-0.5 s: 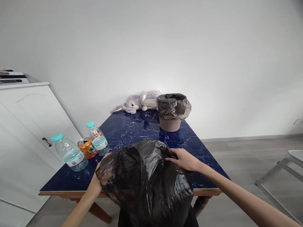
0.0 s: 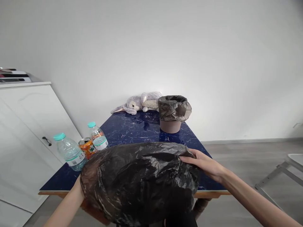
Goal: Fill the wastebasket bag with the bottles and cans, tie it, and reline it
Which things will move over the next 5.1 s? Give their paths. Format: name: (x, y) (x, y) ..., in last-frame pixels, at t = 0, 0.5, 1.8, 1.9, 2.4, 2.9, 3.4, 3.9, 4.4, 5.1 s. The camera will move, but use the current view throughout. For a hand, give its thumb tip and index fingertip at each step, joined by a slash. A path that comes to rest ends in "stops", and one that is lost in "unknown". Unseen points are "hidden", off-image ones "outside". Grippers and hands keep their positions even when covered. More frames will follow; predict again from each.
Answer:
spare black trash bag: (142, 180) (153, 176) (160, 169) (160, 169) (157, 164) (158, 160) (161, 158) (155, 163) (148, 167) (172, 154)
right hand: (179, 157)/(173, 152) (182, 154)/(181, 153) (173, 160)/(172, 148) (176, 162)/(172, 149) (193, 184)/(184, 167) (185, 152)/(183, 150) (175, 157)/(173, 147) (166, 167)/(164, 151) (139, 196)/(130, 189) (177, 150)/(180, 144)

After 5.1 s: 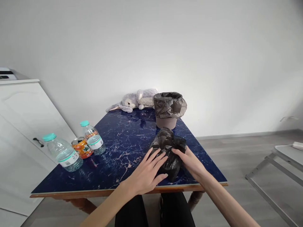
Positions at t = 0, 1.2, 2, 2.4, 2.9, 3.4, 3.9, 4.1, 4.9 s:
spare black trash bag: (168, 151) (167, 160) (172, 153) (169, 148) (179, 140) (178, 144) stops
mauve wastebasket: (167, 115) (167, 115) (167, 115) (167, 115) (167, 115) (167, 115) (167, 115) (163, 115) (137, 139)
translucent black bin liner: (169, 105) (169, 105) (169, 105) (169, 105) (169, 105) (169, 105) (169, 105) (162, 107) (132, 130)
left hand: (167, 177)/(171, 158) (155, 172)/(157, 168) (160, 165)/(164, 149) (144, 163)/(146, 149) (134, 167)/(137, 154) (132, 168)/(135, 157) (131, 168)/(134, 159) (130, 168)/(133, 159) (128, 168)/(131, 162)
right hand: (173, 148)/(175, 142) (175, 164)/(174, 172) (163, 163)/(160, 151) (170, 154)/(167, 145) (169, 152)/(167, 141) (169, 158)/(169, 147) (166, 102)/(166, 93) (163, 103)/(164, 102) (150, 129)/(151, 119)

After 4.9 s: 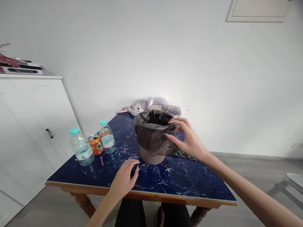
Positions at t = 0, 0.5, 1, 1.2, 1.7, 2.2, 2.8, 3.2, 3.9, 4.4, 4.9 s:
water bottle with teal cap: (82, 148) (82, 148) (66, 135) (123, 102) (150, 122) (150, 122) (150, 122) hidden hidden hidden hidden
water bottle with teal cap: (107, 138) (107, 138) (107, 138) (107, 138) (107, 138) (106, 136) (149, 104) (154, 121) (149, 125) stops
orange soda can: hidden hidden hidden hidden hidden hidden (116, 133) (116, 133) (116, 133) (116, 133) (160, 98)
left hand: (138, 168)/(141, 163) (79, 137)/(68, 132) (60, 130)/(42, 119) (112, 89)/(108, 78) (123, 105)/(121, 104) (110, 121)/(111, 118) (143, 87)/(146, 80) (162, 119)/(163, 118) (106, 130)/(100, 124) (110, 133)/(109, 130) (149, 104)/(145, 87)
right hand: (168, 134)/(168, 124) (178, 162)/(177, 161) (176, 161)/(175, 161) (176, 161)/(175, 162) (176, 161)/(174, 163) (177, 153)/(181, 143) (156, 135)/(149, 132) (158, 152)/(150, 149) (177, 122)/(173, 113) (161, 116)/(158, 115) (168, 118)/(161, 117)

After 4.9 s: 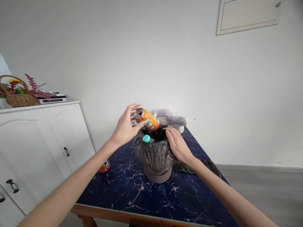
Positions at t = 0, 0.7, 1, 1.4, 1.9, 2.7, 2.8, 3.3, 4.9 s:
translucent black bin liner: (155, 151) (155, 151) (155, 151) (155, 151) (155, 151) (158, 157) (159, 157) (163, 156) (154, 148)
orange soda can: (104, 166) (104, 166) (105, 159) (142, 124) (154, 145) stops
left hand: (147, 122)/(142, 107) (115, 157)/(111, 148) (107, 154)/(107, 147) (142, 125)/(138, 112) (141, 126)/(138, 125) (130, 141)/(128, 149) (129, 144)/(128, 151) (137, 133)/(135, 133) (109, 142)/(108, 136)

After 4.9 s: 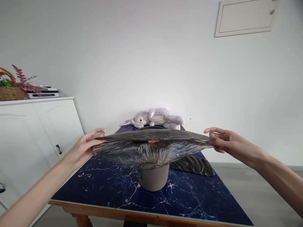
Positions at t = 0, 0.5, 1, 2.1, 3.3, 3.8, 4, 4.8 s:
translucent black bin liner: (153, 146) (155, 149) (152, 147) (148, 128) (145, 127) (150, 131) (151, 132) (153, 137)
right hand: (206, 140)/(203, 134) (211, 147)/(207, 144) (175, 139)/(171, 131) (151, 131)/(147, 133) (138, 145)/(137, 132) (143, 122)/(140, 131) (145, 125)/(142, 131) (157, 131)/(153, 133)

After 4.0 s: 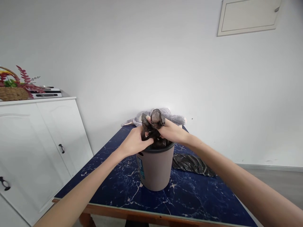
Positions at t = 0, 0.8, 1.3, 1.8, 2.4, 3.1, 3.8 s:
translucent black bin liner: (154, 131) (156, 136) (153, 137) (153, 137) (154, 140) (155, 141) (151, 141)
left hand: (152, 138)/(150, 138) (152, 135)/(153, 133) (150, 116)/(155, 125) (154, 120)/(151, 122) (145, 121)/(143, 125) (149, 125)/(143, 132) (139, 121)/(139, 127)
right hand: (147, 125)/(145, 130) (160, 131)/(155, 132) (159, 128)/(154, 127) (165, 130)/(156, 131) (165, 139)/(160, 143) (166, 125)/(168, 137) (153, 143)/(157, 139)

